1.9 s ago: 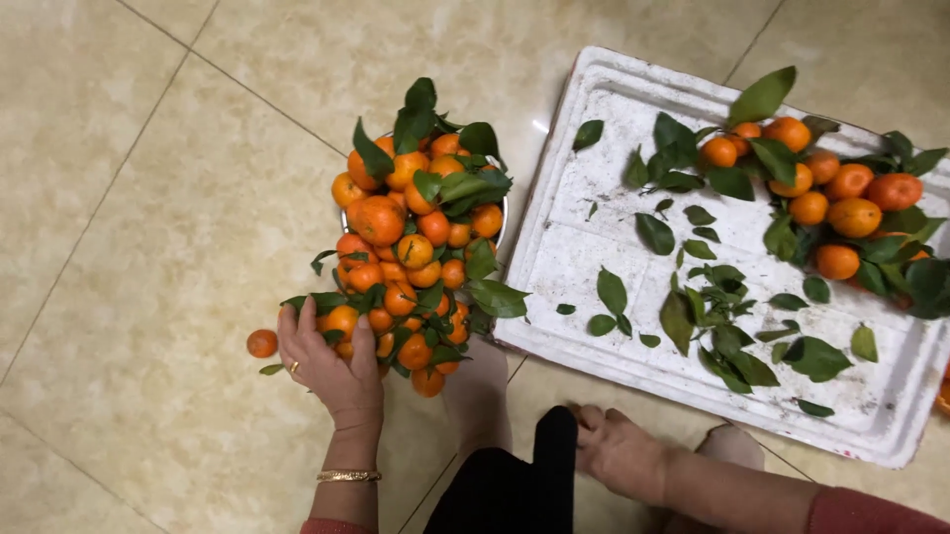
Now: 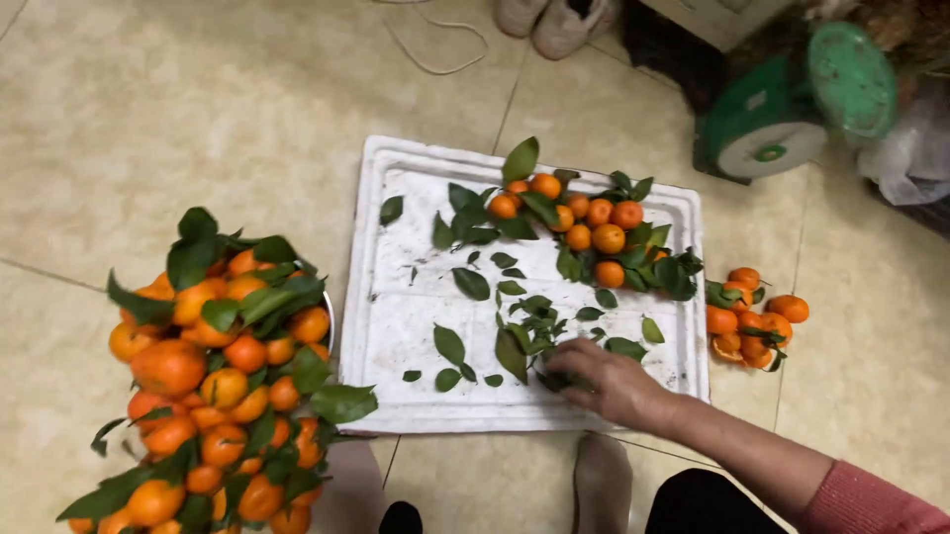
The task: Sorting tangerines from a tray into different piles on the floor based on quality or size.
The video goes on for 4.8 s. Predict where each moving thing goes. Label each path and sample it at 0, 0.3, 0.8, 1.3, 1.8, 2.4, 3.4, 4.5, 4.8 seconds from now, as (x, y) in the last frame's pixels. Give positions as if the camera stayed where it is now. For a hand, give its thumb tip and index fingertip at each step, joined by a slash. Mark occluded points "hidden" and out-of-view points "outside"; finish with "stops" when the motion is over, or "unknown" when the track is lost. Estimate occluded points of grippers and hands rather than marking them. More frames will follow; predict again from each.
reddish tangerine with leaves: (626, 215) (626, 215) (665, 217) (691, 314) (549, 371) (554, 349) (546, 399) (575, 425) (553, 422)
yellowish tangerine: (607, 237) (607, 237) (607, 237) (607, 237) (607, 237) (628, 271) (537, 363) (569, 398) (548, 406)
tangerine with leaves: (609, 274) (609, 274) (609, 274) (609, 274) (609, 274) hidden (620, 287) (590, 358) (558, 379)
right hand: (567, 392)/(551, 363) (634, 267)/(640, 239) (663, 228)/(667, 197) (716, 327)/(681, 286) (658, 315)/(649, 289) (673, 277)/(650, 246) (644, 316)/(641, 285) (634, 367)/(618, 339) (616, 394)/(589, 348)

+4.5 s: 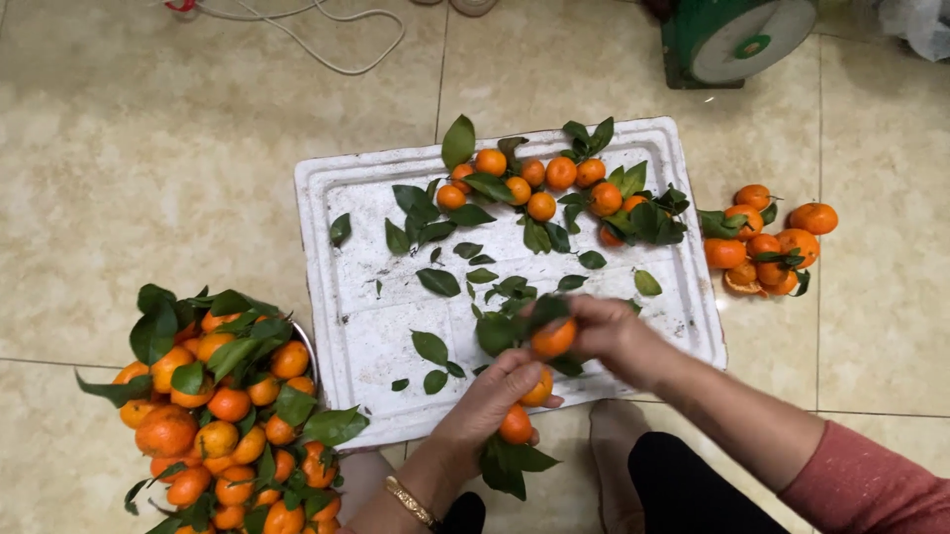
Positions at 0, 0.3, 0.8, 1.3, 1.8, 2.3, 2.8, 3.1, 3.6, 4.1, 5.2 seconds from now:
reddish tangerine with leaves: (515, 426) (505, 422) (503, 413) (507, 417) (508, 428) (514, 433) (489, 423) (480, 423) (376, 438) outside hidden
yellowish tangerine: (534, 386) (523, 395) (513, 384) (520, 386) (526, 402) (519, 391) (509, 403) (499, 404) (398, 400) (159, 524) hidden
tangerine with leaves: (554, 337) (527, 366) (537, 357) (537, 346) (537, 350) (550, 330) (503, 378) (493, 377) (377, 392) outside outside
small tangerine with leaves: (610, 233) (610, 233) (610, 233) (610, 233) (610, 233) (610, 233) (597, 247) (588, 256) (573, 273) (546, 278) hidden
left hand: (536, 366)/(547, 361) (517, 368)/(531, 367) (508, 357)/(524, 350) (512, 359)/(541, 362) (505, 348)/(540, 395) (537, 388)/(541, 379) (494, 366)/(512, 375) (480, 359)/(499, 370) (359, 384)/(395, 368) outside/(94, 525) outside
right hand: (573, 347)/(547, 322) (556, 381)/(517, 340) (551, 374)/(529, 329) (557, 342)/(533, 322) (548, 343)/(523, 324) (561, 315)/(524, 311) (595, 269)/(579, 245) (599, 247)/(597, 232) (600, 292)/(570, 252) (570, 287)/(543, 259) (294, 480)/(269, 451)

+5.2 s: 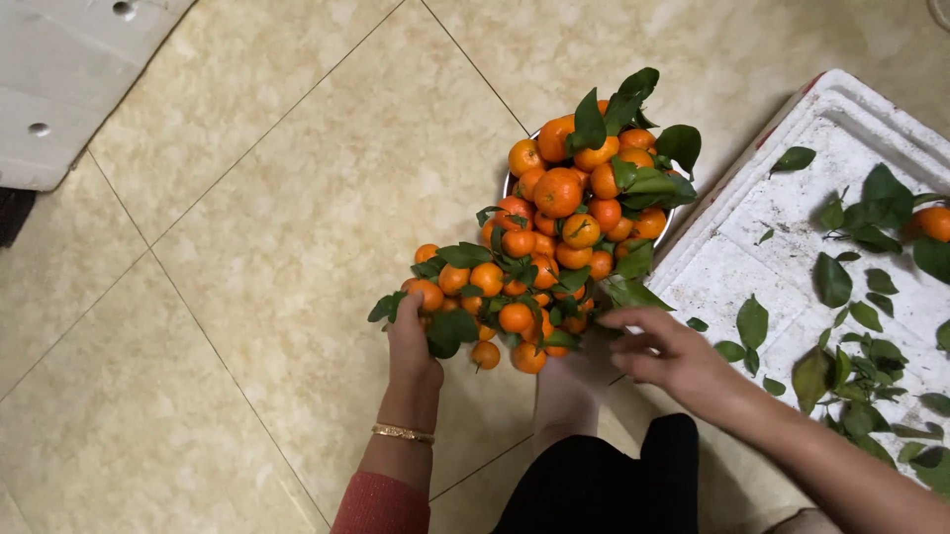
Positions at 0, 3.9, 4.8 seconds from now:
right hand: (619, 363)/(607, 322) outside outside

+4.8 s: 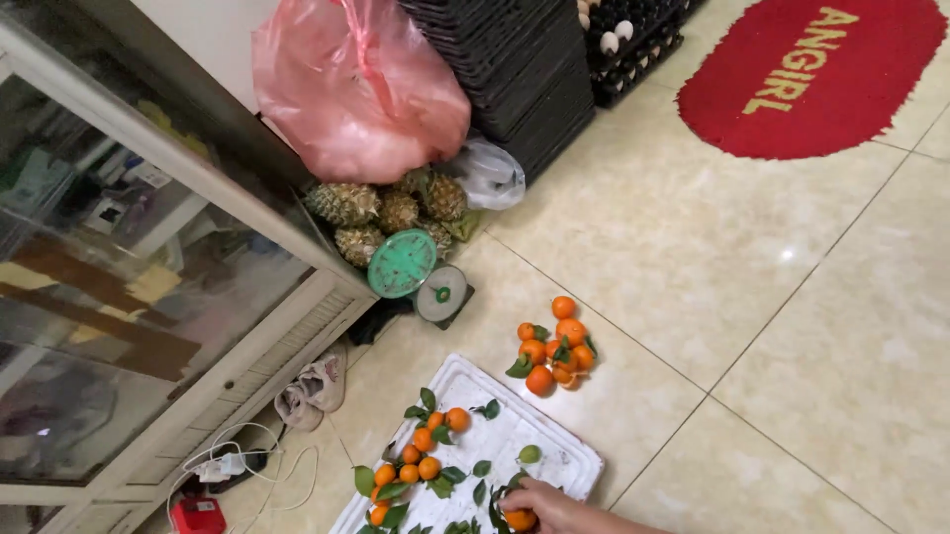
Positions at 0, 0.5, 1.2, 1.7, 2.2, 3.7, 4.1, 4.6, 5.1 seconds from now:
tangerine with dark leaves: (520, 515) (510, 480) outside outside outside outside outside outside outside
right hand: (506, 503)/(505, 500) (500, 470)/(496, 471) outside outside outside outside outside outside outside

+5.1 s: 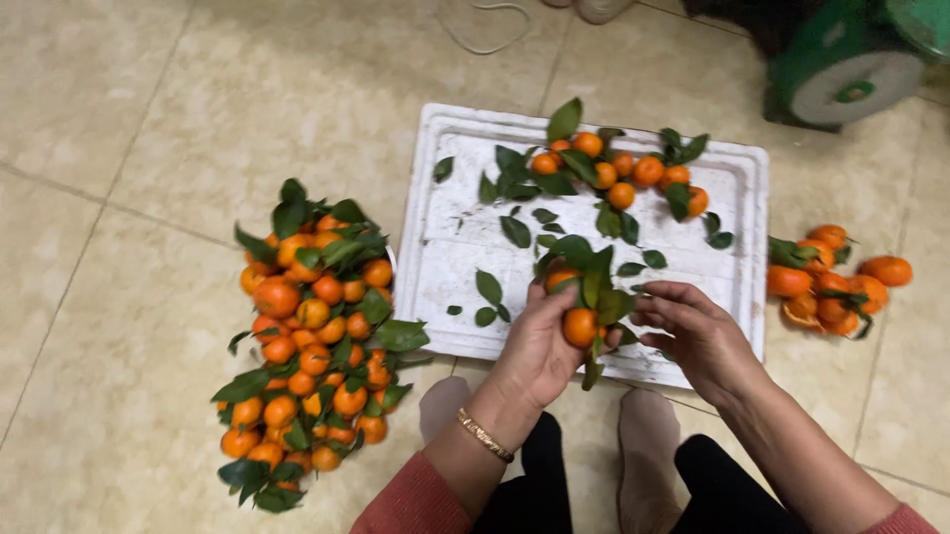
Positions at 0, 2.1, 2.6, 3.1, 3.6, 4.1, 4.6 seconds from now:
tangerine with leaves: (693, 202) (711, 207) (700, 243) (592, 327) (593, 342) (601, 335) (585, 287)
tangerine with leaf sprig: (675, 179) (675, 179) (675, 179) (694, 193) (705, 214) (613, 310) (610, 271)
leafless tangerine: (649, 171) (649, 171) (649, 171) (649, 171) (649, 171) (649, 171) (675, 184)
left hand: (575, 284)/(561, 270) (463, 373)/(451, 347) (663, 272)/(652, 261) (595, 296)/(602, 305) (609, 306)/(621, 303) (622, 291)/(627, 284) (615, 275)/(614, 242)
right hand: (657, 300)/(649, 285) (710, 215)/(717, 192) (727, 238)/(697, 224) (689, 197)/(711, 169) (739, 217)/(722, 191) (675, 252)/(653, 220) (674, 188)/(674, 166)

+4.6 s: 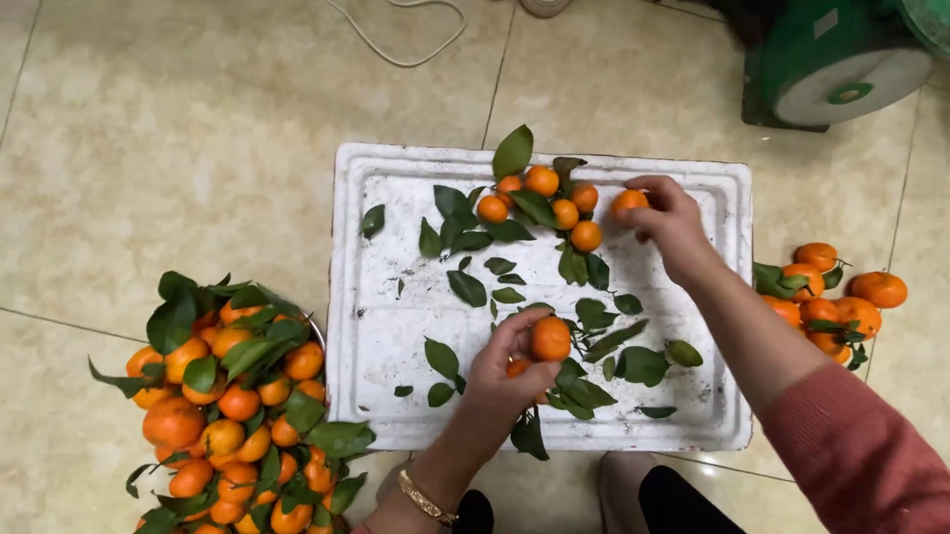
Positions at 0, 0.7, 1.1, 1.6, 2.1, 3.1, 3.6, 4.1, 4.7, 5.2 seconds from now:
tangerine with leaves: (518, 371) (509, 370) (502, 392) (493, 408) (486, 414) (464, 429) (454, 440) (440, 425) (430, 435) (427, 438)
tangerine with leaf sprig: (551, 338) (535, 341) (510, 350) (493, 367) (486, 375) (457, 387) (452, 405) (433, 385) (422, 397) (417, 397)
leafless tangerine: (629, 206) (610, 300) (601, 298) (539, 362) (519, 383) (497, 396) (489, 421) (465, 393) (456, 400) (454, 403)
small tangerine with leaf: (583, 197) (583, 197) (583, 197) (583, 197) (580, 191) (528, 379) (540, 409) (489, 320) stops
small round tangerine: (585, 236) (585, 236) (585, 236) (585, 236) (585, 236) (585, 236) (585, 236) (574, 230) (617, 255) (594, 290)
small yellowish tangerine: (563, 214) (563, 214) (563, 214) (563, 214) (563, 214) (563, 214) (563, 214) (563, 214) (563, 214) (564, 267)
left hand: (551, 371)/(551, 314) (543, 376)/(536, 321) (497, 351)/(517, 325) (468, 360)/(518, 342) (459, 363)/(518, 356) (435, 385)/(492, 380) (454, 416)/(487, 379) (417, 373)/(472, 367) (411, 385)/(457, 375) (435, 419)/(453, 379)
right hand: (628, 218)/(628, 187) (622, 279)/(596, 276) (626, 289)/(589, 268) (554, 372)/(526, 330) (583, 198)/(582, 177) (568, 365)/(517, 325) (587, 132)/(584, 113) (578, 250)/(564, 219) (595, 241)/(599, 238) (572, 286)/(540, 255)

